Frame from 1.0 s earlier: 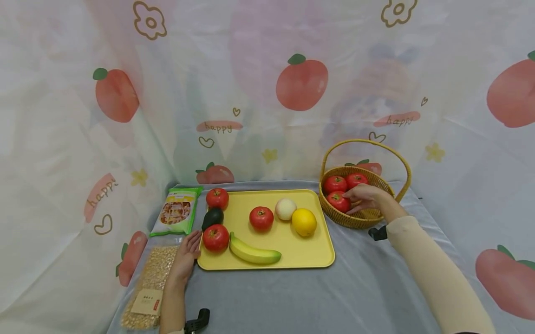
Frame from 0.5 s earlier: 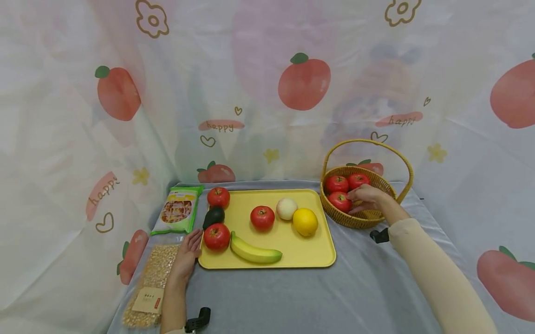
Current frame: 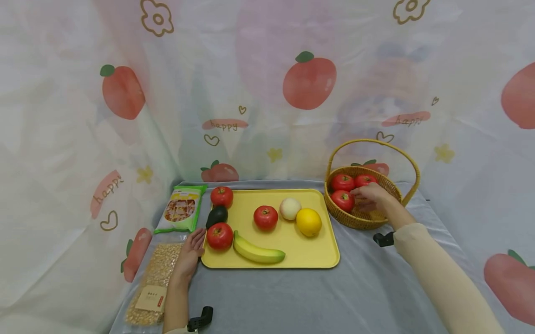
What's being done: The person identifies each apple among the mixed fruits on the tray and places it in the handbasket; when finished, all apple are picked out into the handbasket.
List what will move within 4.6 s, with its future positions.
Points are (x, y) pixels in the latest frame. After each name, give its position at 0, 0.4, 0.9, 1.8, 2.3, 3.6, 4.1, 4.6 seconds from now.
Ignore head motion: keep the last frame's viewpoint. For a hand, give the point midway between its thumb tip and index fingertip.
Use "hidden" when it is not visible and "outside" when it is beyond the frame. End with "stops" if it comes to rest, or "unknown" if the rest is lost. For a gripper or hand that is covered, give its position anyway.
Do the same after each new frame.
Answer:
right hand: (361, 192) (356, 179) (336, 178) (312, 190) (303, 192) (281, 207) (276, 210) (269, 213)

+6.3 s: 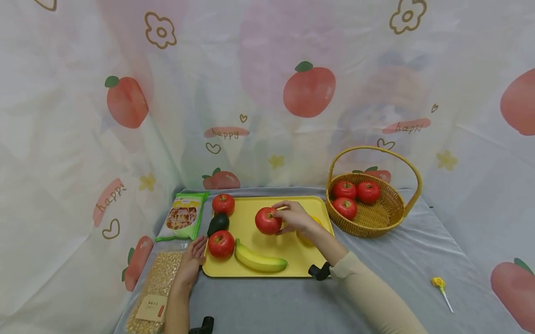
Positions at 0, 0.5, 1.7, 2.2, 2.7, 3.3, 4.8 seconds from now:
red apple: (268, 221) (285, 212) (313, 206) (326, 201) (341, 200) (355, 202) (369, 215)
right hand: (281, 211) (297, 203) (325, 196) (341, 192) (355, 190) (368, 190) (375, 205)

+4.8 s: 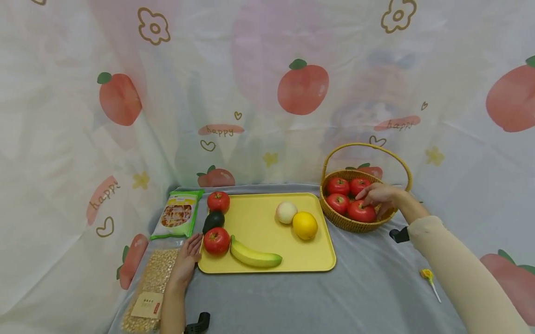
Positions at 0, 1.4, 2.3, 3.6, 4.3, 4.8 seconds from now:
red apple: (361, 211) (347, 209) stops
right hand: (368, 201) (356, 200) (358, 187) (308, 201) (275, 216) (254, 223)

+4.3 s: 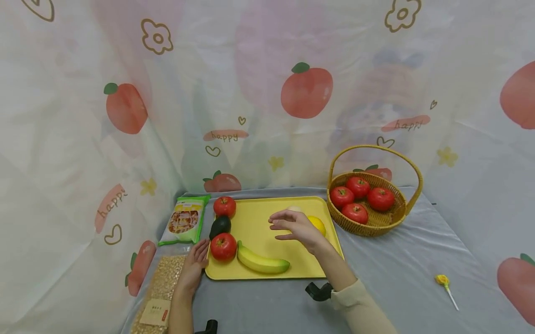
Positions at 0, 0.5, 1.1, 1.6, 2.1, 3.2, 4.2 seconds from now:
right hand: (281, 220) (259, 228) (242, 233) (240, 234) (236, 236) (234, 237) (236, 230)

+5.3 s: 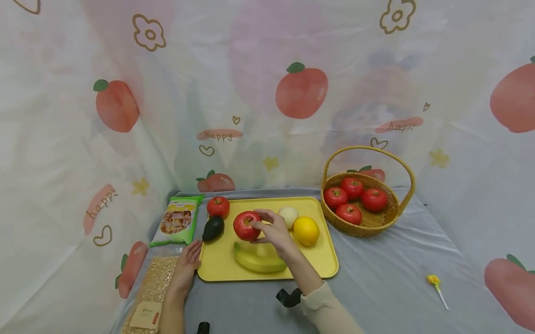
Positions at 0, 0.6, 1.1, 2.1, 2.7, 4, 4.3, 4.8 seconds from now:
red apple: (247, 225) (272, 216) (289, 209) (317, 193) (339, 191) (372, 201) (374, 203) (374, 208)
right hand: (262, 216) (286, 208) (303, 200) (333, 184) (354, 182) (387, 190) (387, 194) (385, 198)

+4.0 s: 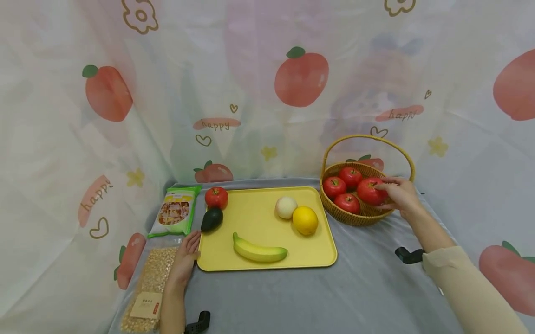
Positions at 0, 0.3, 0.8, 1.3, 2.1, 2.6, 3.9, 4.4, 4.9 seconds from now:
red apple: (371, 191) (373, 194) (373, 199) (373, 204) stops
right hand: (386, 181) (386, 184) (384, 188) (383, 186) (351, 172) (328, 171) (278, 173) (269, 176) (258, 180)

